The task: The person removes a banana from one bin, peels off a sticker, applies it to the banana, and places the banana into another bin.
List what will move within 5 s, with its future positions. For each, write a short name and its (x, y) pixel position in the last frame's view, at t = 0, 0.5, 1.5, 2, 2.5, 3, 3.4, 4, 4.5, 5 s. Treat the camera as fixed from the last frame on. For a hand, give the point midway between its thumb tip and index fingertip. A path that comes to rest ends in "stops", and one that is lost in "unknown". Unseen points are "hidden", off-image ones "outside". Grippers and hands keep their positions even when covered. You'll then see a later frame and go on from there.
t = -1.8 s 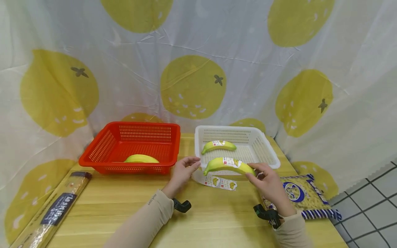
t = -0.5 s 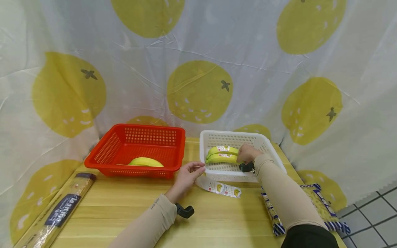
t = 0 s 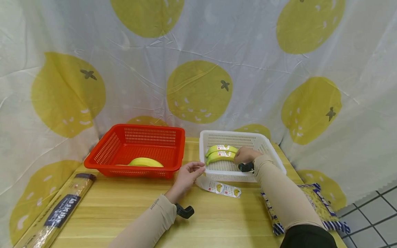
yellow banana with green stem: (146, 162) (146, 162) (146, 162) (146, 162) (149, 159) (155, 152) (155, 149) (154, 145) (151, 134) (180, 161)
left hand: (200, 167) (201, 167) (129, 145) (135, 151) (132, 162) (138, 154) (138, 150) (139, 145) (135, 138) (153, 169)
right hand: (235, 163) (224, 145) (170, 168) (170, 169) (171, 169) (170, 170) (170, 169) (169, 169) (173, 170) (200, 169)

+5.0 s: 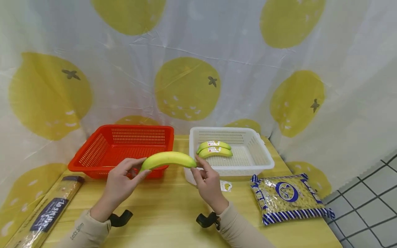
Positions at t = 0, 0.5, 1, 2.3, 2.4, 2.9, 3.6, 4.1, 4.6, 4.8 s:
yellow banana with green stem: (168, 158) (180, 192) (179, 203) stops
white sticker backing strip: (224, 185) (224, 185) (224, 185) (184, 181) (182, 181) (182, 184) (181, 182) (181, 179) stops
small printed fruit sticker: (226, 186) (226, 186) (226, 186) (193, 185) (189, 186) (181, 184) (181, 185) (183, 183) stops
left hand: (142, 167) (159, 201) (159, 211) (166, 193) (169, 190) (178, 187) (171, 180) (180, 190) stops
right hand: (188, 165) (195, 197) (198, 210) (194, 188) (192, 188) (188, 190) (186, 188) (184, 189) (181, 192) (181, 192)

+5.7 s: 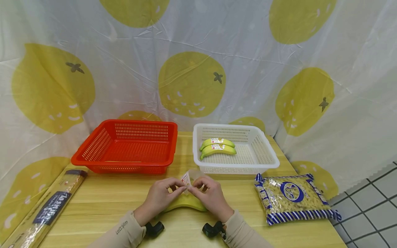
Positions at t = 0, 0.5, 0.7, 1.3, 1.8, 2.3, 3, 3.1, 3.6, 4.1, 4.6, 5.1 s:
right hand: (187, 190) (188, 189) (187, 188) (188, 187) (188, 188) (189, 186) (189, 187) (189, 186) (190, 185) (191, 185) (192, 184) (194, 184)

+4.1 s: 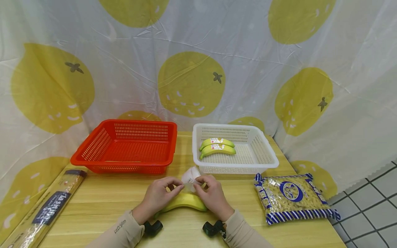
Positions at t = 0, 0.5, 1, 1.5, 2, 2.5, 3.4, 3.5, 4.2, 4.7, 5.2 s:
small printed fruit sticker: (187, 178) (187, 178) (187, 178) (185, 178) (183, 177) (190, 183) (187, 192) (186, 191) (182, 199) (181, 201) (180, 197)
left hand: (178, 188) (178, 188) (178, 187) (177, 187) (176, 187) (176, 188) (175, 187) (175, 189) (172, 200) stops
right hand: (190, 185) (191, 184) (194, 183) (195, 184) (196, 182) (195, 181) (187, 189) (186, 190) (185, 198) (183, 200) (181, 200)

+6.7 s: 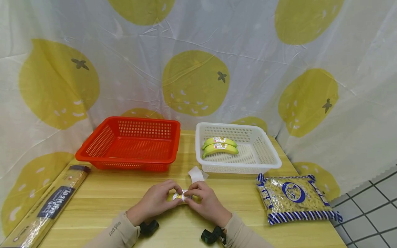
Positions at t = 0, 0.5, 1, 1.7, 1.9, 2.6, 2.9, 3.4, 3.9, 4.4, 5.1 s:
yellow banana with green stem: (182, 197) (182, 197) (182, 197) (182, 197) (181, 197) (182, 197) (184, 197) (196, 205) (229, 197) (227, 148) (220, 158)
small printed fruit sticker: (181, 196) (181, 196) (181, 195) (181, 195) (181, 196) (182, 195) (184, 197) (199, 204) (232, 196) (232, 146) (222, 156)
left hand: (177, 199) (179, 197) (178, 197) (178, 197) (179, 197) (176, 199) (175, 200) (182, 175) (197, 161) stops
right hand: (180, 199) (180, 198) (180, 197) (180, 197) (180, 196) (181, 197) (185, 200) (204, 208) (236, 202) (236, 153) (230, 157)

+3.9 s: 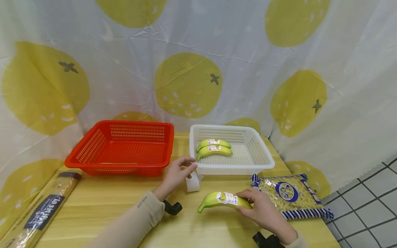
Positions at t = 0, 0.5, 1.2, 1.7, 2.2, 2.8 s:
yellow banana with green stem: (224, 199) (221, 150) (214, 160) (213, 159) (214, 155) (214, 156)
small printed fruit sticker: (227, 198) (226, 148) (217, 158) (215, 158) (215, 155) (215, 155)
left hand: (191, 164) (192, 164) (192, 164) (192, 164) (192, 164) (185, 155)
right hand: (231, 204) (230, 155) (224, 159) (220, 163) (217, 160) (196, 143)

